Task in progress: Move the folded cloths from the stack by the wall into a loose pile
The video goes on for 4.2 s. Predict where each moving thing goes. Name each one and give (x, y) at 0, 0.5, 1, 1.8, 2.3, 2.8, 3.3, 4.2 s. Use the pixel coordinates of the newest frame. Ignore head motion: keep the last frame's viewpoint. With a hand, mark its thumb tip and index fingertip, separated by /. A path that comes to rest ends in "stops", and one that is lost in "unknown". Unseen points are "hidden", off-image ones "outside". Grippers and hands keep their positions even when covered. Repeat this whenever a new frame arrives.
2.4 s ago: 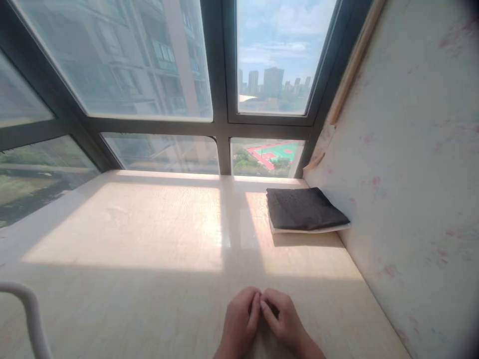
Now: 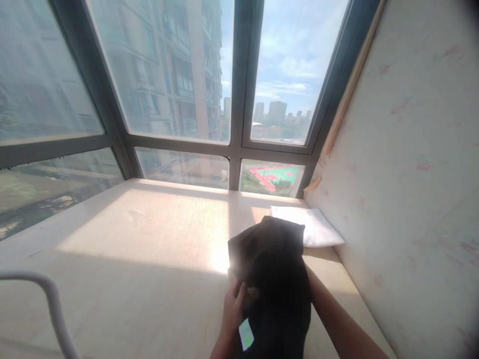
black cloth: (274, 284) (261, 308) (215, 231) (189, 253) (179, 246) (178, 273) (156, 267) (155, 271)
white cloth: (313, 226) (313, 226) (313, 226) (313, 226) (313, 226) (313, 226) (313, 226) (303, 222)

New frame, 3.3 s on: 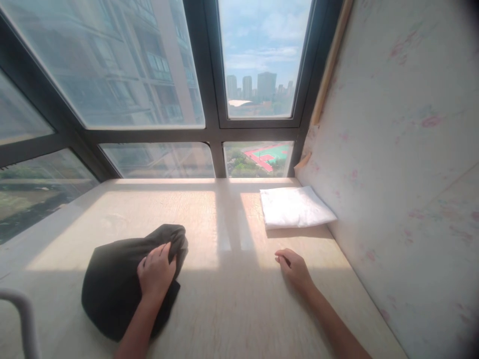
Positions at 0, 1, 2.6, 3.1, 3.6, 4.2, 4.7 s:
white cloth: (295, 206) (291, 206) (250, 328) (243, 332) (250, 310) (222, 272) (217, 262)
left hand: (172, 254)/(169, 245) (228, 260)/(226, 270) (229, 298)/(248, 298) unknown
right hand: (280, 259)/(275, 259) (297, 203)/(295, 206) (251, 228)/(250, 232) (256, 256)/(251, 254) (282, 213)/(276, 209) (243, 230)/(242, 220) (300, 272)/(296, 271)

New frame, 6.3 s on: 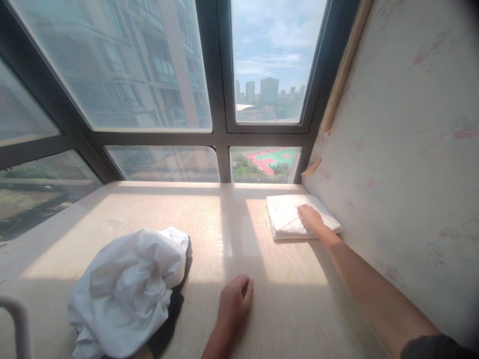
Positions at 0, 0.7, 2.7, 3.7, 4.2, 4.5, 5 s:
cream cloth: (299, 214) (295, 216) (259, 294) (231, 291) (109, 255) (119, 269) (132, 287)
left hand: (250, 282)/(247, 295) (250, 281)/(247, 294) (228, 285)/(230, 279) (216, 263)/(219, 255) (83, 222)/(69, 220) unknown
right hand: (300, 212)/(297, 212) (302, 216)/(303, 219) (296, 163)/(284, 164) (308, 286)/(303, 283) stops

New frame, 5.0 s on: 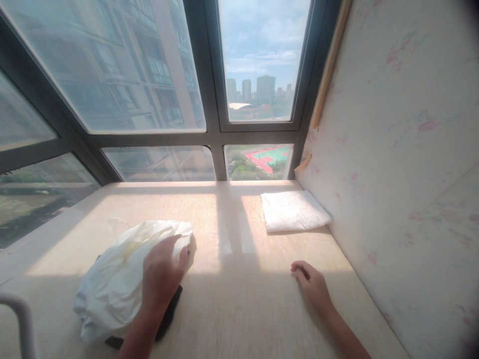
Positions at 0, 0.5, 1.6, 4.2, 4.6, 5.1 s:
white cloth: (294, 209) (294, 209) (288, 210) (239, 271) (252, 250) (248, 280)
left hand: (186, 250)/(183, 241) (245, 274)/(243, 285) (244, 272)/(241, 282) unknown
right hand: (296, 270)/(292, 270) (299, 221)/(294, 218) (294, 209)/(293, 208) (269, 184)/(266, 190) (273, 152)/(265, 159) (273, 224)/(266, 219)

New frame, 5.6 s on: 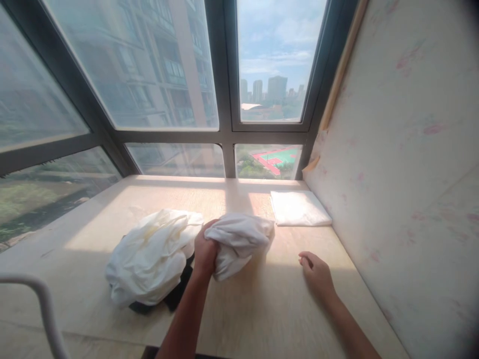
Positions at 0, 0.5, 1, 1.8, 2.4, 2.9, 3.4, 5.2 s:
white cloth: (239, 242) (153, 229) (152, 249) (153, 252) (153, 252) (153, 252) (153, 252) hidden
off-white cloth: (299, 207) (299, 207) (299, 207) (299, 207) (298, 210) (296, 198) hidden hidden
left hand: (219, 233)/(220, 222) (152, 225)/(147, 212) (197, 236)/(198, 227) (234, 253)/(234, 262) stops
right hand: (304, 260)/(300, 259) (305, 260)/(299, 259) (304, 259)/(299, 259) (301, 217)/(296, 213) (300, 211)/(299, 214) (314, 180)/(311, 180) unknown

